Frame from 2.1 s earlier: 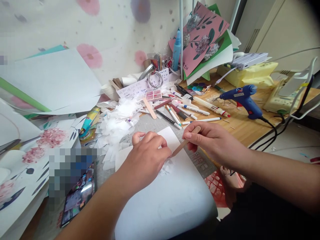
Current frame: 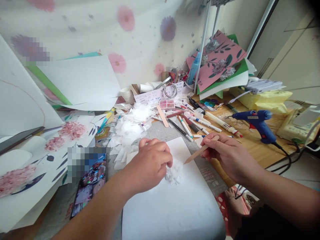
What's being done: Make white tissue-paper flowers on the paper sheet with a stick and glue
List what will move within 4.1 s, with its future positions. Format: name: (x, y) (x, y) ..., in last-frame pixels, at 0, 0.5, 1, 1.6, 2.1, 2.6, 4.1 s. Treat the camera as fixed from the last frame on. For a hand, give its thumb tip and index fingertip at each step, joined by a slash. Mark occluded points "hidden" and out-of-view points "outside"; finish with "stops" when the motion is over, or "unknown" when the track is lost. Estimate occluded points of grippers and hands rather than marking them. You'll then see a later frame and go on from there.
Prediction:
pointed wooden craft stick: (198, 153) (192, 156) (202, 150) (198, 155) (197, 160) (217, 143) hidden
left hand: (160, 164)/(170, 171) (160, 168)/(169, 180) (173, 173)/(175, 176) (173, 172)/(170, 176) (174, 179)/(168, 175) (175, 170)/(169, 174) (157, 144)/(159, 147)
right hand: (202, 139)/(204, 144) (194, 146)/(197, 154) (205, 141)/(207, 147) (202, 145)/(202, 149) (198, 150)/(200, 156) (216, 124)/(213, 136) (175, 142)/(179, 143)

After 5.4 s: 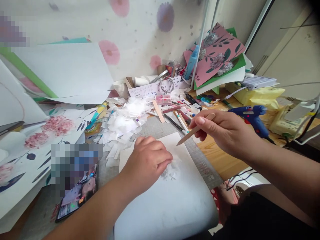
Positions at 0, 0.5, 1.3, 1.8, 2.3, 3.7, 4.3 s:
pointed wooden craft stick: (194, 131) (183, 148) (195, 150) (190, 151) (191, 146) hidden hidden
left hand: (169, 158)/(172, 164) (169, 163)/(169, 168) (168, 164)/(169, 167) (166, 162)/(167, 166) (172, 166)/(168, 167) (172, 166)/(172, 167) (196, 201)/(180, 203)
right hand: (195, 119)/(194, 134) (178, 139)/(186, 151) (194, 135)/(199, 151) (188, 144)/(189, 155) (190, 136)/(190, 148) (173, 126)/(175, 135) (138, 147)/(138, 144)

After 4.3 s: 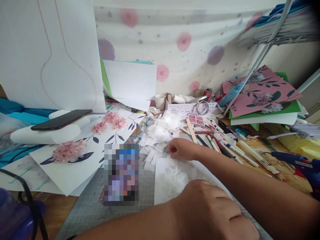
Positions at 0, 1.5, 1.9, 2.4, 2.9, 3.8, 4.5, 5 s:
pointed wooden craft stick: hidden (249, 191) (239, 192) (249, 190) (250, 189) (250, 189) (253, 176) (223, 157)
small white tissue piece: (167, 150) (212, 193) (213, 192) (209, 193) hidden hidden hidden hidden
left hand: outside/(236, 235) (209, 185)/(209, 190) (206, 181)/(209, 185) (202, 184)/(203, 190) (204, 187)/(205, 191) (205, 188)/(204, 193) (209, 192)/(208, 195) (202, 162)/(201, 171)
right hand: (172, 157)/(173, 155) (243, 192)/(237, 193) (233, 191)/(230, 196) (255, 184)/(248, 194) (246, 183)/(241, 192) (245, 184)/(241, 192) (260, 162)/(252, 177) (184, 156)/(190, 157)

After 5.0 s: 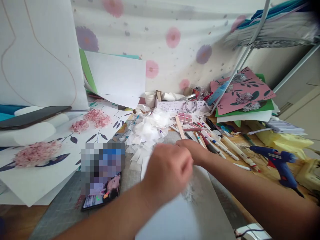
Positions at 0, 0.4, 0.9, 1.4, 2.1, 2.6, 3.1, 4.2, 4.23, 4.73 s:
pointed wooden craft stick: (206, 153) (192, 144) (220, 163) (227, 172) (240, 187) (224, 191) (226, 198) (236, 198) (236, 198) (232, 192)
small white tissue piece: hidden (184, 155) (205, 179) (202, 190) (199, 195) (198, 195) hidden hidden hidden hidden
left hand: (186, 160)/(185, 168) (181, 154)/(182, 148) (202, 182)/(201, 172) (197, 190)/(197, 194) (195, 188)/(197, 195) (194, 186)/(194, 195) (194, 194)/(197, 196) (191, 195)/(197, 196) (191, 196)/(197, 197) (191, 208)/(200, 209)
right hand: (171, 155)/(177, 155) (186, 155)/(190, 155) (210, 181)/(215, 182) (222, 168)/(214, 181) (232, 180)/(234, 196) (215, 189)/(213, 195) (214, 196)/(214, 205) (232, 202)/(227, 206) (233, 202)/(227, 207) (227, 195)/(222, 197)

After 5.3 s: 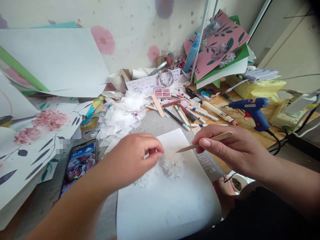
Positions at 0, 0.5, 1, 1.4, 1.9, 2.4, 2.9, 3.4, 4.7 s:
pointed wooden craft stick: (204, 143) (184, 135) (178, 137) (205, 142) (196, 151) (204, 151) (192, 156) (181, 156) (219, 188)
white paper sheet with tissue flowers: (166, 187) (166, 187) (166, 187) (166, 187) (166, 187) (166, 187) (166, 187) (166, 187) (170, 193)
small white tissue piece: hidden (158, 154) (159, 152) (175, 165) (171, 163) (177, 164) (174, 162) hidden hidden
left hand: (159, 157)/(162, 162) (160, 158)/(159, 154) (158, 150)/(159, 153) (169, 162)/(173, 168) (166, 156)/(167, 160) (169, 160)/(174, 164) (170, 156)/(174, 161) (160, 152)/(164, 156) outside/(172, 220)
right hand: (198, 144)/(195, 149) (178, 135)/(178, 142) (177, 130)/(178, 140) (202, 134)/(202, 145) (188, 151)/(190, 160) (194, 149)/(198, 160) (185, 159)/(183, 163) (172, 161)/(175, 165) (206, 198)/(218, 203)

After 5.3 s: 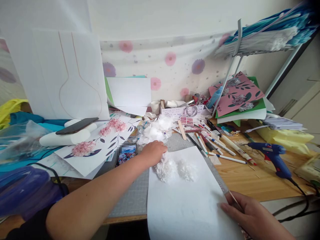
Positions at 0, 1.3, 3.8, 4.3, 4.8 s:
pointed wooden craft stick: (234, 199) (227, 170) (220, 160) (220, 160) hidden
white paper sheet with tissue flowers: (186, 192) (193, 179) (186, 184) (186, 180) (156, 170)
left hand: (165, 156)/(164, 153) (148, 136)/(145, 132) unknown
right hand: (217, 204)/(231, 214) (218, 176)/(228, 181) (221, 195)/(209, 187) (225, 201)/(219, 200) (213, 154)/(205, 144)

